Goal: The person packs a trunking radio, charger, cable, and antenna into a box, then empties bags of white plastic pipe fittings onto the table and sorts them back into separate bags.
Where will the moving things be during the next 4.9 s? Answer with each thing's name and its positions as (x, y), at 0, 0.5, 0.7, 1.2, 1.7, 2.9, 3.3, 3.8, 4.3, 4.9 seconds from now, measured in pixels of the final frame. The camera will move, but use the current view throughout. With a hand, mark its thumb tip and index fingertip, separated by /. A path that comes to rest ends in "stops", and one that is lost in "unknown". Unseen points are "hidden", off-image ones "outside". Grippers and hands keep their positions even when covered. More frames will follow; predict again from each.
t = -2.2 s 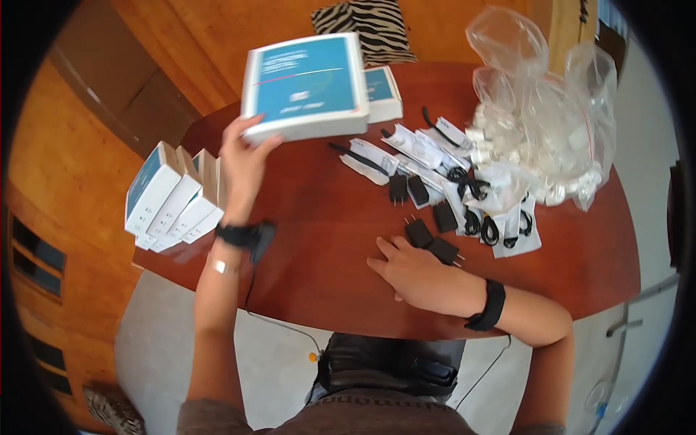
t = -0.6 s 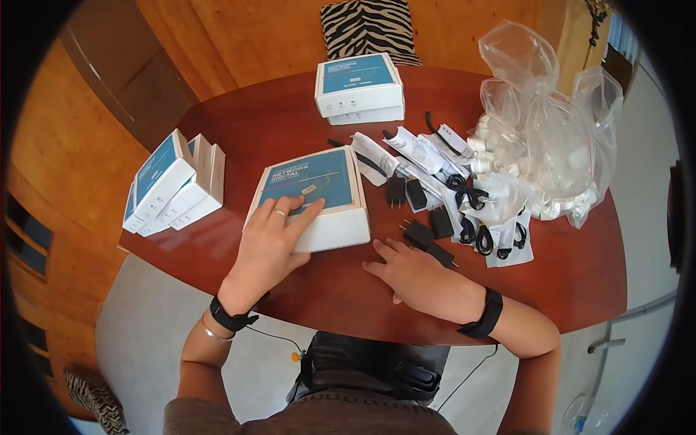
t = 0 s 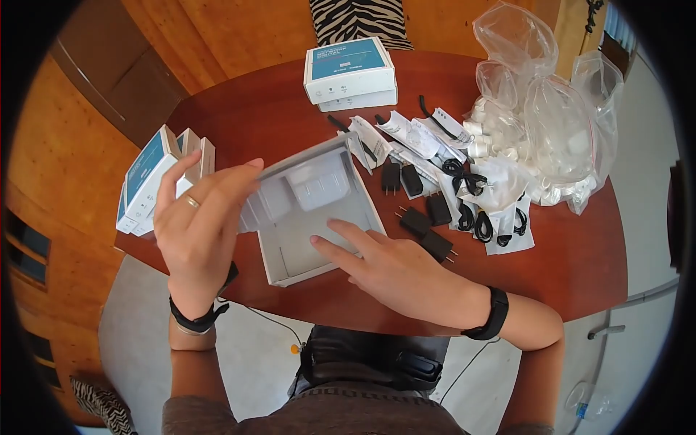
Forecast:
teal and white cardboard box: (318, 212) (320, 216) (321, 219) (324, 237) (334, 243) (354, 256) stops
black USB charger: (411, 181) (411, 181) (411, 181) (411, 181) (410, 181) (327, 283) stops
coiled black cable with white packet: (464, 177) (464, 177) (464, 177) (464, 177) hidden (453, 173) (459, 172) (465, 145) (355, 225) (358, 236)
translucent plastic tray insert: (296, 190) (313, 216) (318, 227) (343, 249) stops
left hand: (242, 191)/(256, 171) (252, 227)/(272, 195) (241, 199)/(255, 173) (182, 122)/(198, 115) (186, 151)/(219, 141) (206, 165)/(233, 151) (208, 166)/(235, 152) (208, 166)/(236, 151) (207, 167)/(244, 149) (208, 167)/(243, 149)
right hand: (358, 272)/(331, 247) (355, 256)/(316, 222) (363, 272)/(344, 240) (385, 273)/(384, 264) (410, 204)/(405, 187) (469, 188)/(463, 161) (477, 195)/(476, 174) (481, 167)/(481, 154) (372, 248)/(369, 228) (384, 257)/(387, 243)

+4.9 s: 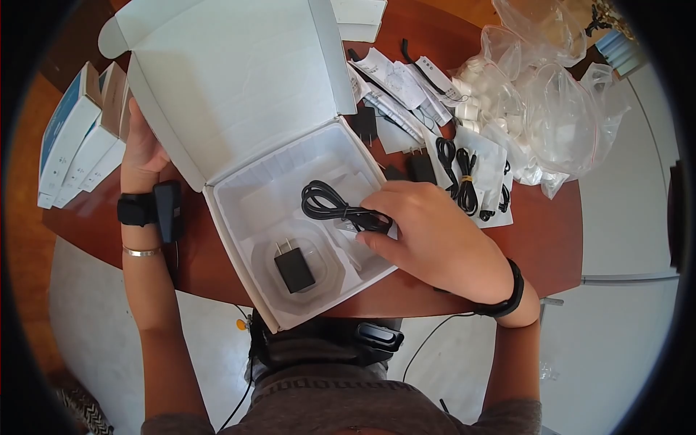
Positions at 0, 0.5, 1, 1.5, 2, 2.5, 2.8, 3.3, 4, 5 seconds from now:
coiled black cable with white packet: (346, 210) (357, 230) stops
folded white paper leaflet: (391, 77) (391, 77) (398, 77) (452, 26) (294, 192) stops
black wrist strap: hidden hidden (387, 81) (387, 81) (387, 81) (393, 84) (396, 85) (400, 38) (438, 34) (271, 184)
left hand: (125, 107)/(174, 78) (127, 104)/(177, 77) (126, 102)/(176, 75) (130, 98)/(180, 74) (135, 97)/(184, 75) (135, 97)/(184, 76) (134, 99)/(183, 76) (135, 99)/(182, 76) (132, 101)/(182, 78) (148, 141)/(179, 117)
right hand: (369, 233)/(373, 215) (382, 178)/(398, 162) (396, 136)/(403, 110) (463, 86)/(460, 59) (426, 139)/(403, 123) (440, 132)/(418, 117) (441, 135)/(422, 121) (452, 100)/(433, 62) (441, 119)/(429, 56) (404, 116)/(436, 33)

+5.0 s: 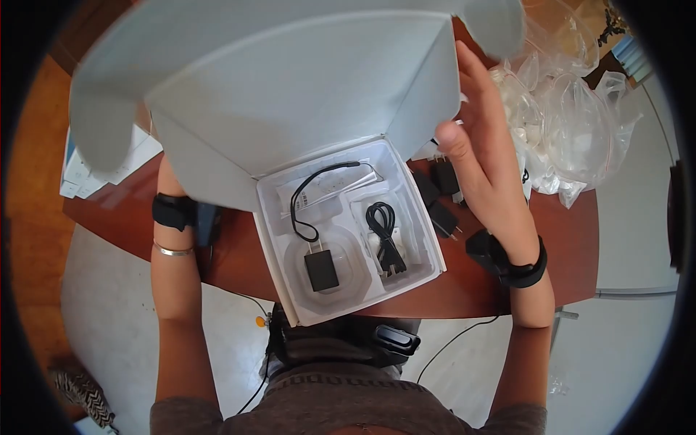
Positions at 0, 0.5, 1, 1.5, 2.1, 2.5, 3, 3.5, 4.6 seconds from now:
teal and white cardboard box: (346, 220) (380, 241) (389, 240) (369, 212) (380, 205) (318, 145) (256, 38) (262, 32) (262, 32)
teal and white cardboard box: (89, 169) (89, 169) (89, 169) (89, 169) (89, 169) (89, 169) (89, 169) (72, 129) (454, 195)
left hand: (187, 138)/(217, 117) (253, 236)/(295, 185) (277, 280)/(270, 191) (255, 271)/(234, 222) (272, 276)/(252, 207) (256, 219)/(284, 156) (225, 66)/(242, 21) (110, 164)/(90, 109) (286, 257)/(331, 226)
right hand: (432, 125)/(459, 50) (443, 203)/(421, 144) (395, 223)/(380, 174) (391, 262)/(385, 196) (395, 242)/(398, 188) (369, 243)/(360, 190) (372, 262)/(356, 234) (373, 261)/(358, 234) (351, 305)/(321, 268)

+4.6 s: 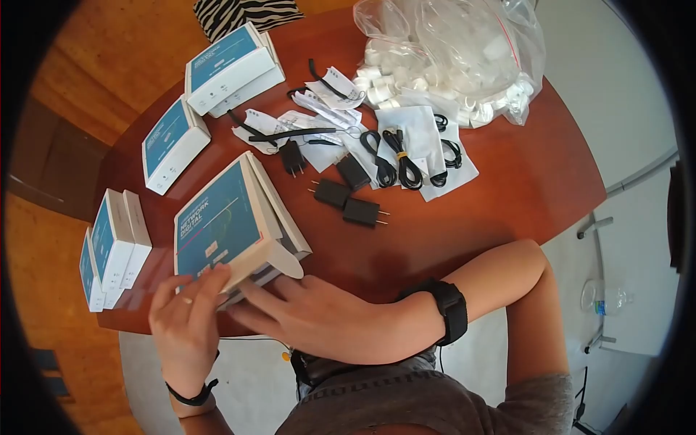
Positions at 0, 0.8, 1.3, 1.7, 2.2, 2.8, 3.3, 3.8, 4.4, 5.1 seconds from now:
teal and white cardboard box: (234, 223) (241, 234) (268, 234) (274, 240) (277, 241) (277, 239) (275, 239) (282, 250) stops
yellow-banded black cable with white packet: (401, 157) (401, 157) (401, 159) (404, 158) (413, 176) (409, 140) (389, 139) (250, 246) (272, 252) (266, 259)
left hand: (210, 298)/(219, 268) (90, 195)/(85, 189) (141, 231)/(148, 223) (124, 187)/(144, 170) (135, 186)/(150, 172) (132, 185)/(149, 170) (119, 191)/(144, 169) (124, 205)/(160, 174) (125, 207)/(162, 173) (125, 198)/(159, 170)
right hand: (287, 319)/(239, 298) (321, 290)/(315, 274) (402, 153)/(397, 121) (405, 142)/(393, 115) (409, 170)/(398, 152) (408, 130)/(403, 108) (407, 128)/(395, 107) (297, 170)/(287, 177) (294, 244)/(278, 214) (338, 204)/(332, 181)

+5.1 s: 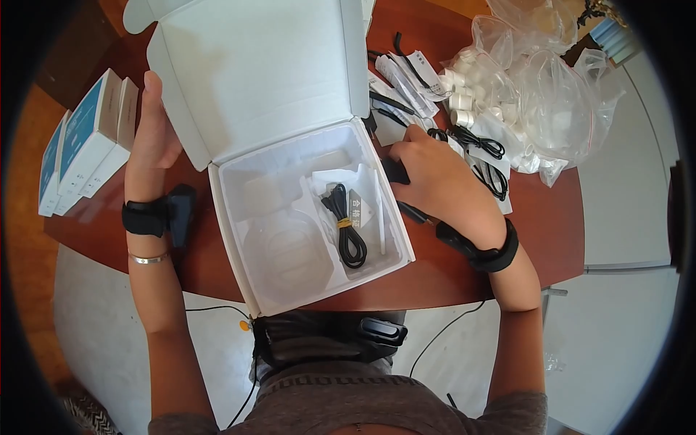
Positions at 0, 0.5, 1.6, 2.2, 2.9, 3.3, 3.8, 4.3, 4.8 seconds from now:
teal and white cardboard box: (308, 212) (305, 212) (308, 212) (311, 215) (314, 218) (315, 218) (316, 219) (318, 213) (312, 194)
black USB charger: (396, 170) (315, 259) (284, 262) stops
folded leaflet with black wrist strap: (418, 70) (418, 70) (417, 73) (412, 82) (367, 25) (298, 178) (293, 181) (297, 172) (297, 172)
right hand: (398, 187)/(397, 161) (352, 253)/(317, 242) (444, 116)/(420, 96) (449, 110)/(435, 93) (445, 130)/(401, 93) (390, 181)/(367, 168) (386, 184)/(353, 172) (434, 141)/(423, 100) (396, 162)/(386, 113)

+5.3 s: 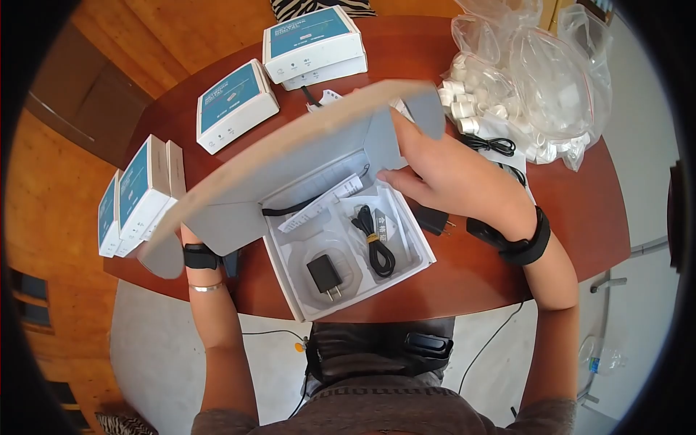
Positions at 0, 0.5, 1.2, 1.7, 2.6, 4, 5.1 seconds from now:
teal and white cardboard box: (337, 223) (346, 242) (294, 220) (277, 199) (223, 96) hidden hidden
teal and white cardboard box: (144, 187) (144, 187) (144, 187) (144, 187) (136, 196) (324, 217) (338, 225)
left hand: (224, 206)/(237, 159) (273, 272)/(299, 237) (263, 289)/(232, 244) (272, 276)/(237, 231) (162, 228)/(141, 183) (204, 125)/(155, 107) (223, 162)/(237, 142)
right hand: (390, 175)/(371, 97) (420, 187)/(384, 172) (381, 260)/(356, 211) (375, 239)/(340, 199) (387, 274)/(350, 243) (402, 263)/(400, 256) (439, 166)/(434, 145)

